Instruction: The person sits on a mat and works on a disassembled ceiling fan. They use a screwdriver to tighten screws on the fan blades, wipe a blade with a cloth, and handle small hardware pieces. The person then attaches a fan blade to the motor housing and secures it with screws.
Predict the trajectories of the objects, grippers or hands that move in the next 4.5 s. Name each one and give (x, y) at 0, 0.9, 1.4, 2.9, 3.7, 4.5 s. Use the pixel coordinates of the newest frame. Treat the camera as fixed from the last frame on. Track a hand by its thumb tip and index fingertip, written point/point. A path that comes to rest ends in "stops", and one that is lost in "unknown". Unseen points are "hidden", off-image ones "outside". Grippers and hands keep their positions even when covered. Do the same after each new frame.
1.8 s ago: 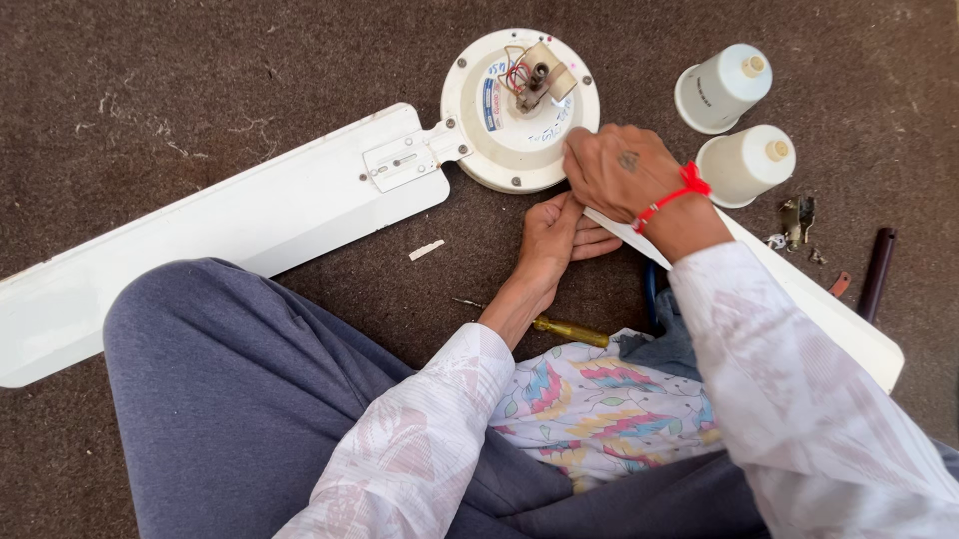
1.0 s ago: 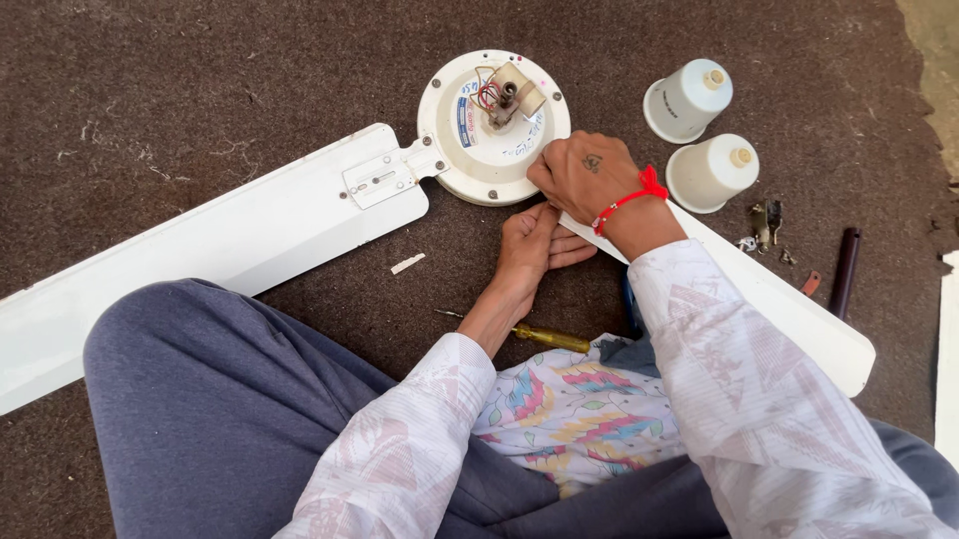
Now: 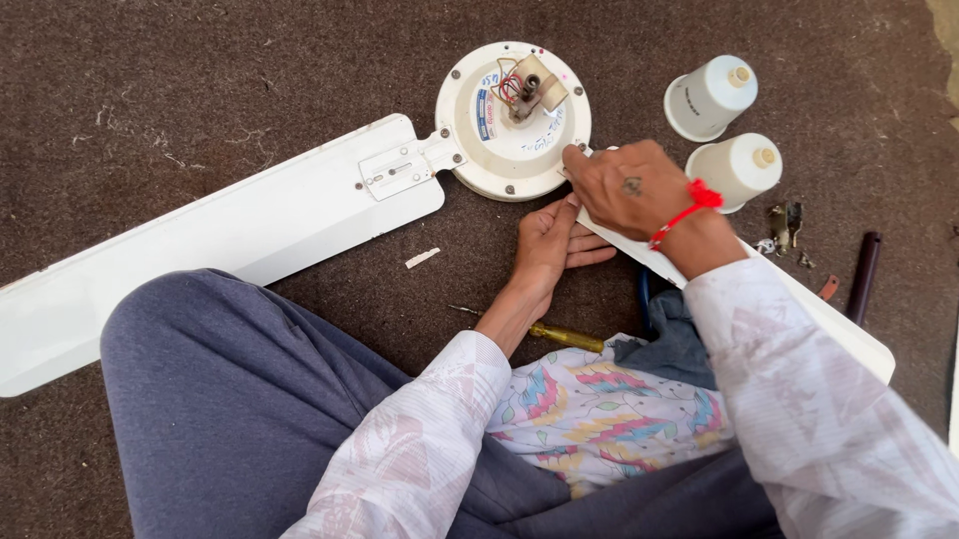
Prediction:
white fan blade: (764, 269) (785, 269) (773, 270) (680, 266) (678, 268) (742, 245)
right hand: (579, 182)/(585, 165) (574, 174)/(592, 171) (571, 179)/(569, 141) (592, 181)/(583, 162) (587, 177)/(596, 171) (568, 179)/(589, 162)

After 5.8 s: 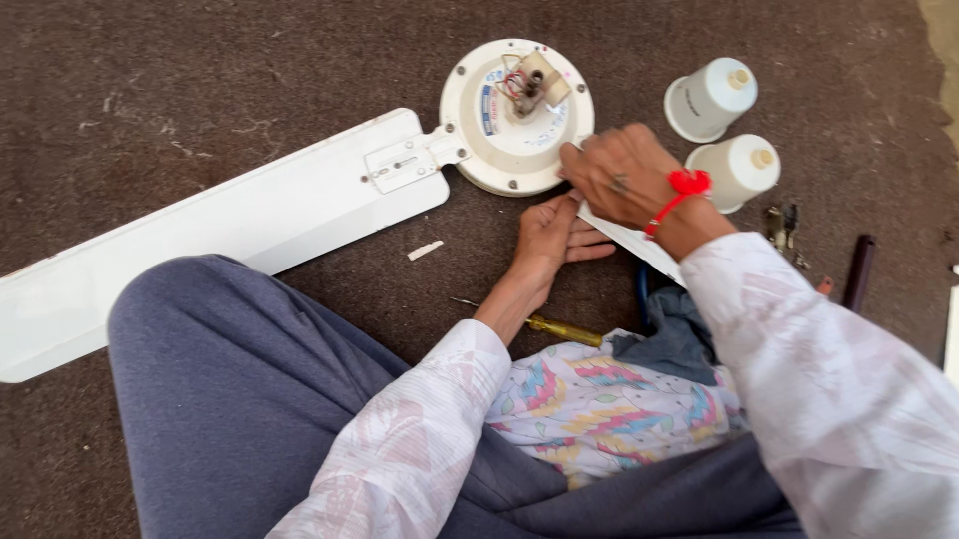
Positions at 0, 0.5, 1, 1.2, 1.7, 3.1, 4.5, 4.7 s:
white fan blade: (659, 258) (740, 266) (657, 258) (735, 268) (674, 264) (754, 260) (756, 270) (671, 263)
right hand: (573, 170)/(584, 156) (573, 161)/(591, 173) (566, 173)/(569, 152) (573, 147)/(587, 163) (590, 175)/(578, 145) (574, 180)/(596, 174) (566, 169)/(580, 161) (588, 174)/(601, 157)

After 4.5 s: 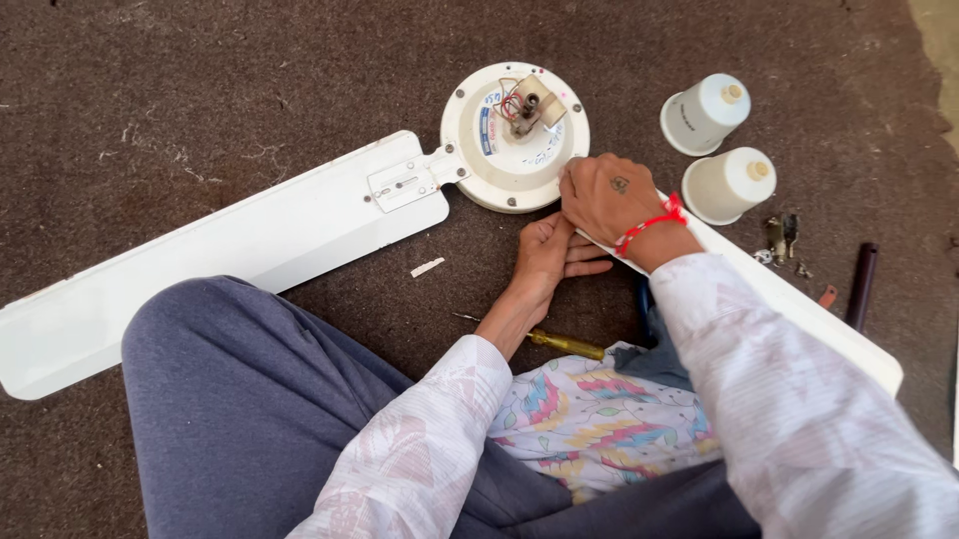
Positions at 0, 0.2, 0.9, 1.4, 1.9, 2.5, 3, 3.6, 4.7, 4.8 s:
yellow-handled screwdriver: (547, 340) (547, 340) (547, 340) (547, 340) (547, 340) (547, 340) (547, 340) (547, 340) (706, 219) (685, 194)
white fan blade: (752, 279) (668, 274) (747, 280) (732, 258) (641, 269) (730, 291) (644, 271) (758, 295) (728, 300) (728, 300)
left hand: (573, 210)/(599, 222) (568, 208)/(596, 221) (567, 207)/(595, 219) (566, 211)/(592, 219) (565, 212)/(594, 213) (566, 210)/(591, 228) (576, 214)/(596, 220) (583, 227)/(597, 229) (551, 246)/(558, 233) (553, 246)/(559, 232)
right hand: (562, 184)/(575, 176) (584, 189)/(596, 172) (567, 186)/(583, 182) (564, 192)/(569, 167) (569, 199)/(574, 167) (563, 182)/(580, 190) (565, 185)/(573, 178) (587, 196)/(604, 195) (737, 231)/(747, 200) (717, 197)/(721, 167)

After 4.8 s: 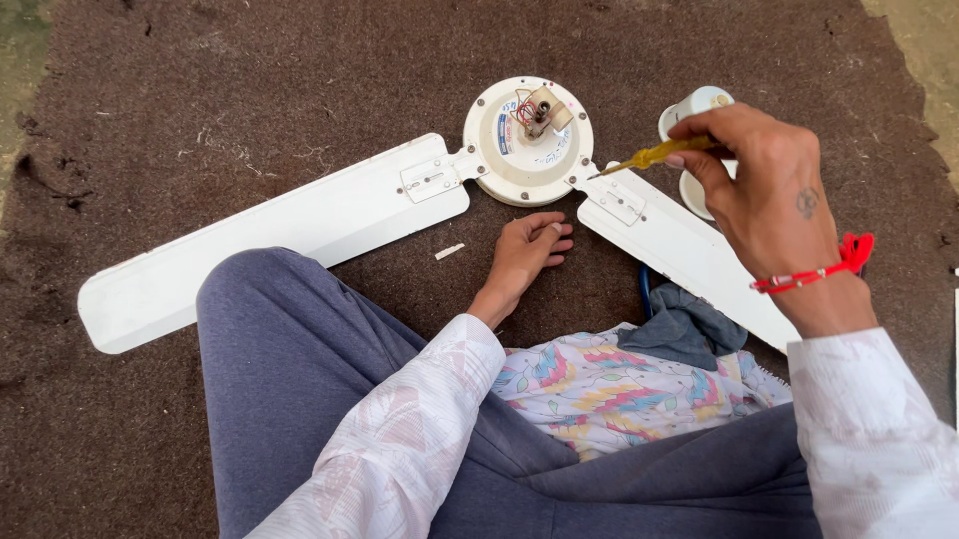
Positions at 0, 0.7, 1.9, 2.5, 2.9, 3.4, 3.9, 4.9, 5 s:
yellow-handled screwdriver: (652, 156) (626, 140) (615, 141) (586, 148) (594, 148) (584, 152) (584, 159) stops
white fan blade: (704, 260) (704, 260) (704, 260) (701, 254) (692, 251) (696, 258) (691, 259) (682, 252) (682, 252)
left hand: (556, 227)/(562, 217) (557, 226)/(564, 217) (560, 228)/(566, 218) (589, 209)/(594, 196) stops
right hand: (675, 154)/(677, 130) (639, 133)/(650, 111) (617, 129)/(633, 107) (609, 142)/(601, 126) (598, 137)/(626, 125) (612, 145)/(619, 137) (620, 155)/(630, 151) (619, 165)/(611, 148) (612, 169)/(617, 155)

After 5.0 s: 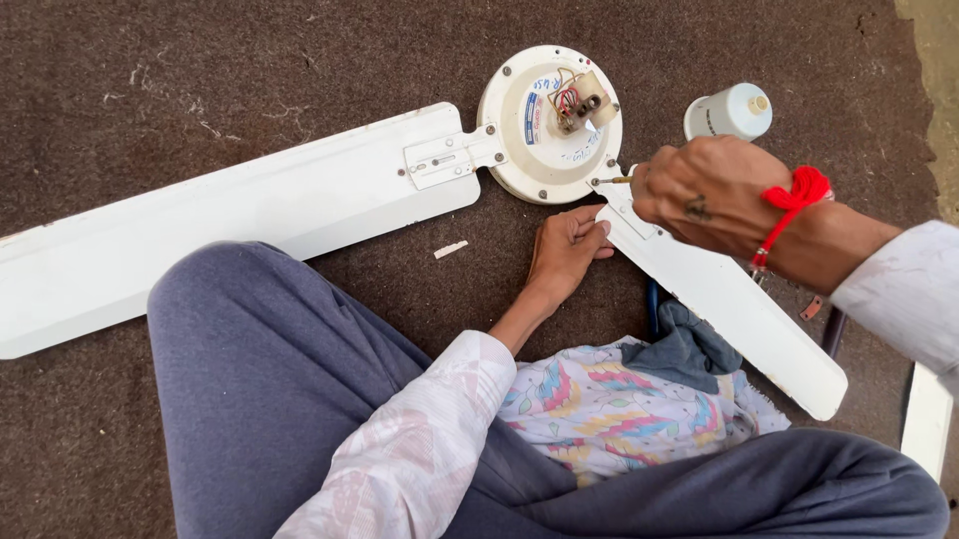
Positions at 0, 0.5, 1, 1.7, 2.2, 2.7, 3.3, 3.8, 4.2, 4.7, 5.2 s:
yellow-handled screwdriver: (623, 180) (623, 189) (626, 186) (690, 168) (676, 162) (667, 165) (650, 160) (676, 165) (654, 172) (652, 156) (644, 177)
white fan blade: (719, 293) (740, 320) (721, 312) (758, 332) (753, 325) (746, 324) (739, 319) (742, 321) (754, 328) (728, 304) (752, 330)
right hand: (662, 192)/(671, 176) (665, 205)/(650, 170) (656, 210)/(681, 202) (756, 201)/(735, 160) (742, 171)/(709, 151) (731, 168)/(698, 154) (707, 159)/(715, 149) (703, 157)/(712, 152) (710, 173)/(683, 155) (683, 160)/(701, 136) (706, 180)/(694, 170)

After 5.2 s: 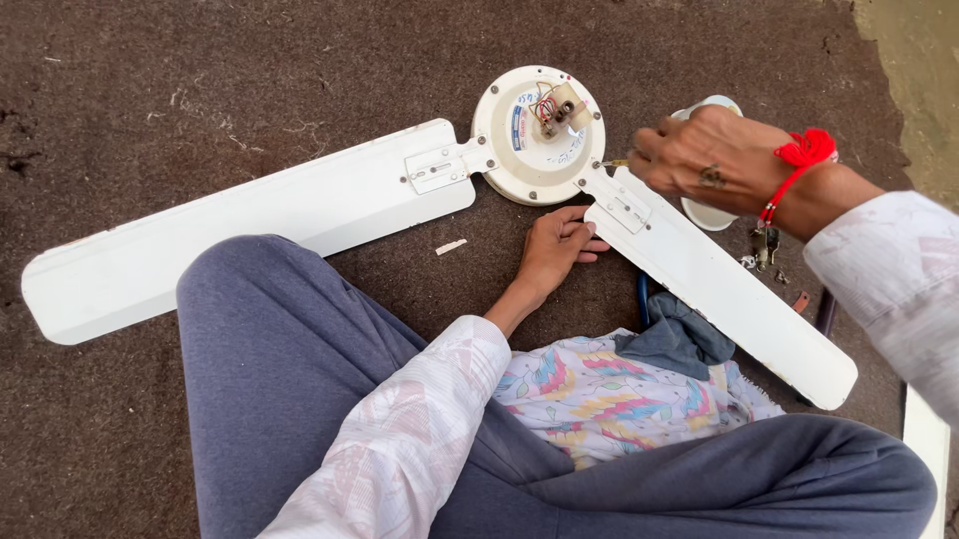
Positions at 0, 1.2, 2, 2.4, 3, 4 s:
right hand: (673, 162)/(662, 154) (644, 166)/(648, 157) (647, 168)/(653, 158) (630, 139)/(653, 124) (641, 175)/(649, 163) (654, 167)/(666, 159)

